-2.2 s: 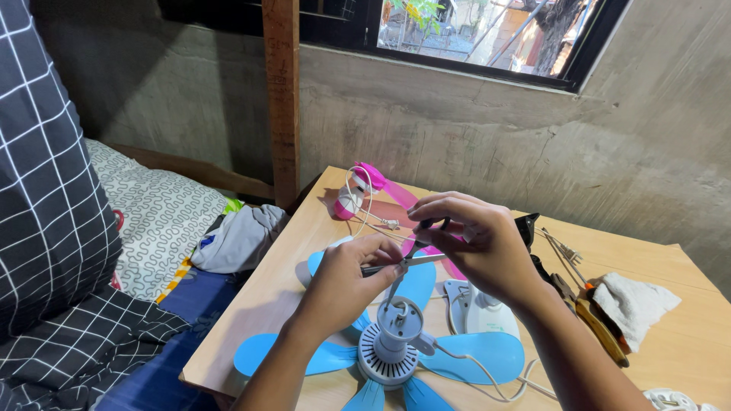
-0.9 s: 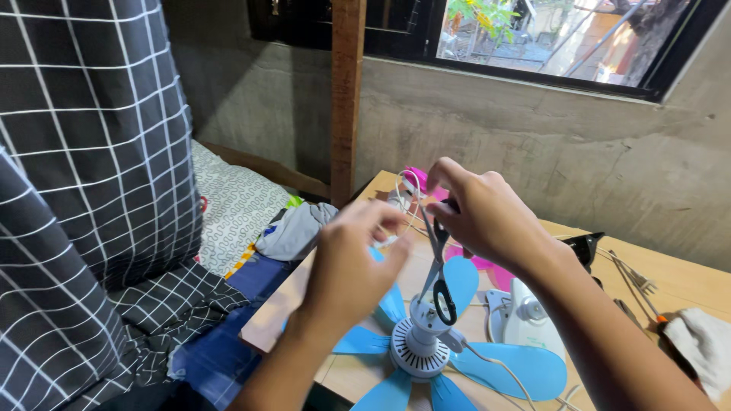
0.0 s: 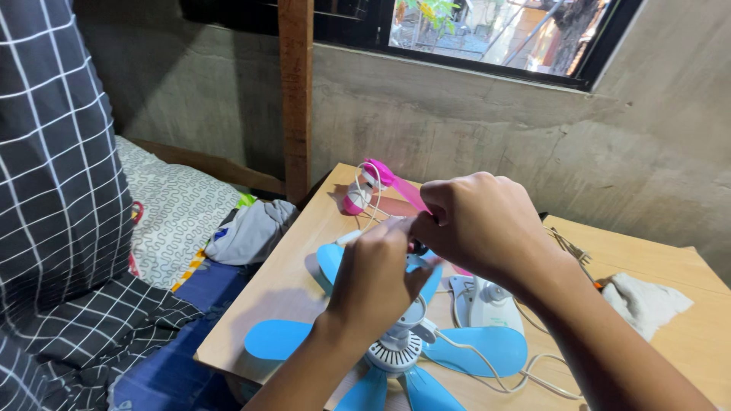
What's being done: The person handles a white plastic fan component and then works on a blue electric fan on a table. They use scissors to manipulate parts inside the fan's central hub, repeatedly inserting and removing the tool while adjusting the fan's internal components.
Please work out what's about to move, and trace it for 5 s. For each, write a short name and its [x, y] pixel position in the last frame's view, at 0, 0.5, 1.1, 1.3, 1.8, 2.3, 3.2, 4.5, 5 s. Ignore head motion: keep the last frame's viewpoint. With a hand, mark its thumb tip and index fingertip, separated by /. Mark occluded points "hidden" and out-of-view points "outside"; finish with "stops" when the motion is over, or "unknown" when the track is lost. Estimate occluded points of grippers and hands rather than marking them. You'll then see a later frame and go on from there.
black-handled scissors: [416, 249] [405, 254] [424, 247] [416, 260] [427, 257] [413, 254] [424, 263] [420, 258] [419, 265]
left hand: [441, 260]/[425, 234] [427, 243]/[390, 182] [419, 245]/[423, 228] [415, 251]/[426, 232] [412, 272]/[419, 224] [413, 335]/[395, 277] [425, 335]/[401, 290] [425, 328]/[399, 290] [422, 325]/[391, 287]
right hand: [419, 220]/[444, 223] [418, 212]/[411, 209] [442, 219]/[431, 206] [460, 243]/[426, 232] [428, 224]/[418, 209] [429, 222]/[411, 203] [442, 230]/[423, 209] [451, 237]/[430, 214] [406, 240]/[431, 240]

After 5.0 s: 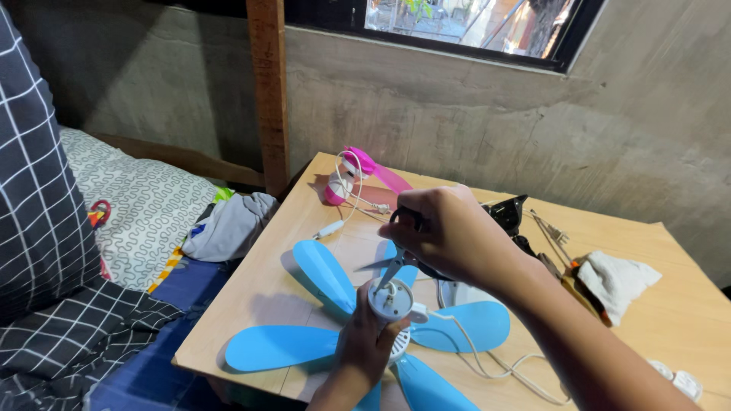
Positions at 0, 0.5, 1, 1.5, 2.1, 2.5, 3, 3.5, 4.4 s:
black-handled scissors: [400, 259] [399, 254] [381, 255] [392, 258] [414, 263] [408, 267] [390, 252] [379, 263] [453, 227]
right hand: [386, 234]/[412, 233] [397, 235]/[391, 207] [378, 226]/[407, 220] [394, 226]/[403, 212] [404, 236]/[401, 240] [402, 215]/[390, 202] [396, 221]/[413, 225] [380, 254]/[375, 244] [467, 200]/[466, 221]

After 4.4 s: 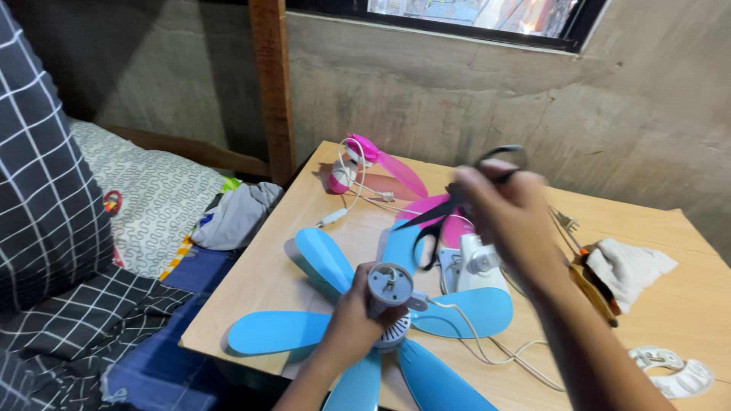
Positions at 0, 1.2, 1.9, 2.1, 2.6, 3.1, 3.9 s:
black-handled scissors: [448, 209] [409, 241] [411, 240] [411, 240] [405, 245] [438, 259] [424, 269]
left hand: [406, 309]/[386, 271] [392, 304]/[383, 257] [395, 304]/[386, 258] [396, 304]/[386, 258] [403, 310]/[385, 261] stops
right hand: [462, 181]/[460, 203] [404, 225]/[416, 242] [409, 223]/[415, 239] [408, 223]/[416, 241] [389, 219]/[407, 230] [428, 234]/[431, 250] [416, 271]/[423, 267]

